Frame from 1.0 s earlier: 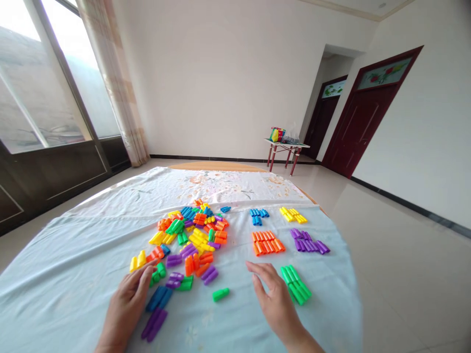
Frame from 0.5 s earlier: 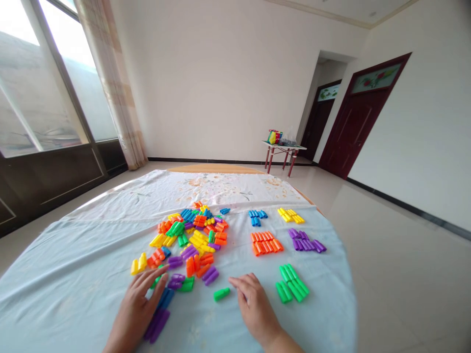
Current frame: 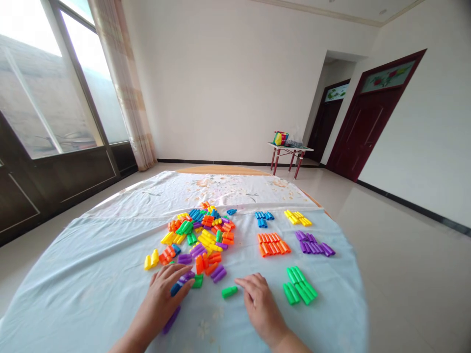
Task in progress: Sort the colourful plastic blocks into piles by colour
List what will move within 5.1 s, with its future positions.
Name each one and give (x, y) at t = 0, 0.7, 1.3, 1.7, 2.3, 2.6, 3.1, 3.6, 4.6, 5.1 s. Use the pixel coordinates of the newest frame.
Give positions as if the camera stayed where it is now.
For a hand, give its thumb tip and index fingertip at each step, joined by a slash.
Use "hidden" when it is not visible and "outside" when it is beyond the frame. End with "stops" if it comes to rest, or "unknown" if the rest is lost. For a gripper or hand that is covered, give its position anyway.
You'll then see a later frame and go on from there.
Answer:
short green double block: (197, 281) (198, 276) (212, 323) (266, 272) (284, 276) stops
blue plastic block: (177, 288) (177, 288) (177, 288) (177, 288) (177, 288) (177, 288) (177, 288) (177, 288) (177, 288) (164, 301)
left hand: (191, 284)/(193, 269) (172, 279)/(174, 268) (173, 278)/(174, 268) (173, 278)/(174, 268) (174, 279)/(175, 269) (170, 279)/(172, 268) (169, 278)/(173, 268) (173, 278)/(174, 268) (157, 274)/(161, 267) (158, 260)/(163, 255)
right hand: (249, 290)/(233, 281) (200, 282)/(198, 272) outside/(199, 323) (261, 286)/(255, 263) (284, 285)/(274, 271) (297, 274)/(287, 256) (307, 280)/(300, 277) (270, 289)/(258, 277) (240, 297)/(219, 284) (176, 303)/(160, 292)

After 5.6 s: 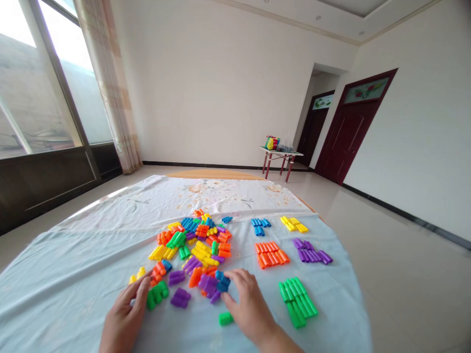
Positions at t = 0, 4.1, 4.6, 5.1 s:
blue plastic block: (222, 281) (272, 232) stops
long purple double block: (208, 284) (211, 303) stops
long green block: (176, 240) (182, 241) (214, 302) (210, 305)
left hand: (152, 283)/(154, 276) (180, 244)/(184, 236) (211, 309)/(224, 286) (189, 303)/(196, 283)
right hand: (228, 295)/(223, 275) (241, 299)/(233, 292) (246, 298)/(235, 291) (209, 328)/(213, 290)

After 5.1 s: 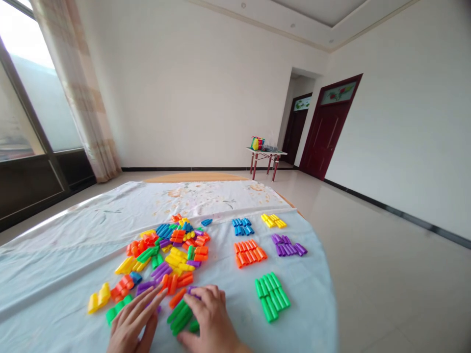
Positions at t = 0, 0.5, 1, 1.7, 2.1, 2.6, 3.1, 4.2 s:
long green block: (180, 316) (182, 320) (180, 320) (231, 331) (246, 299) (252, 292) hidden (253, 290)
left hand: (157, 317)/(165, 294) (158, 315)/(166, 295) (155, 314)/(162, 294) (151, 316)/(158, 294) (152, 316)/(159, 293) (152, 316)/(159, 293) (151, 316)/(159, 294) (138, 261)/(142, 254)
right hand: (177, 341)/(182, 299) (187, 330)/(187, 311) (180, 329)/(174, 304) outside/(221, 311) (251, 311)/(235, 287) (259, 301)/(242, 277) (240, 308)/(220, 284) (215, 317)/(195, 313)

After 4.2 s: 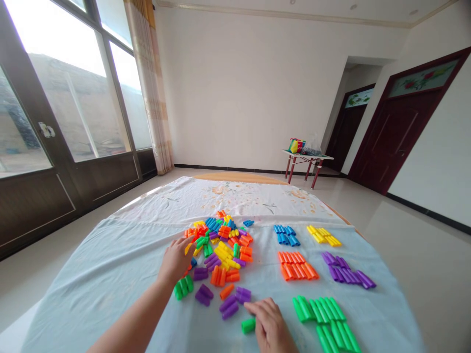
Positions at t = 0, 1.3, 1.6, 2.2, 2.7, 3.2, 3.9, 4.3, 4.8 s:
green double block: (180, 289) (228, 325) (226, 330) outside outside (312, 332) stops
left hand: (195, 244)/(197, 238) (201, 296)/(201, 277) (194, 293)/(194, 277) (196, 295)/(197, 279) (194, 295)/(195, 281) (193, 296)/(195, 282) (184, 291)/(187, 278) (187, 291)/(183, 278) (186, 289)/(188, 278)
right hand: (261, 319)/(243, 307) (237, 339)/(231, 311) outside/(221, 325) outside/(267, 329) outside (317, 344)/(304, 323) (269, 342)/(250, 315) (255, 332)/(240, 316) (250, 332)/(239, 312)

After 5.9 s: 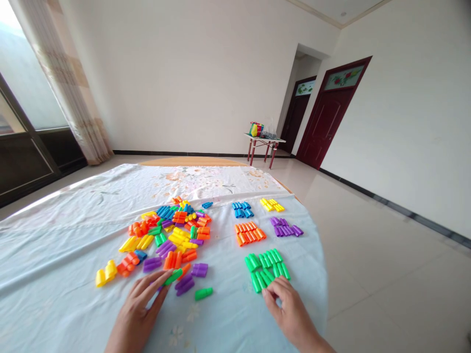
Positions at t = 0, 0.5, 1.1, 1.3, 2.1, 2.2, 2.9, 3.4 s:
green double block: (174, 277) (173, 277) (176, 281) (177, 283) (168, 285) (170, 284) (289, 252) (284, 251)
left hand: (170, 291)/(173, 273) (169, 292)/(172, 274) (171, 293)/(178, 277) (171, 295)/(179, 276) (157, 288)/(163, 271) stops
right hand: (266, 291)/(273, 306) (285, 266)/(281, 256) (240, 280)/(231, 265) (195, 293)/(186, 270) (174, 290)/(176, 279) (174, 293)/(178, 278) (290, 261)/(296, 258) (283, 259)/(290, 256)

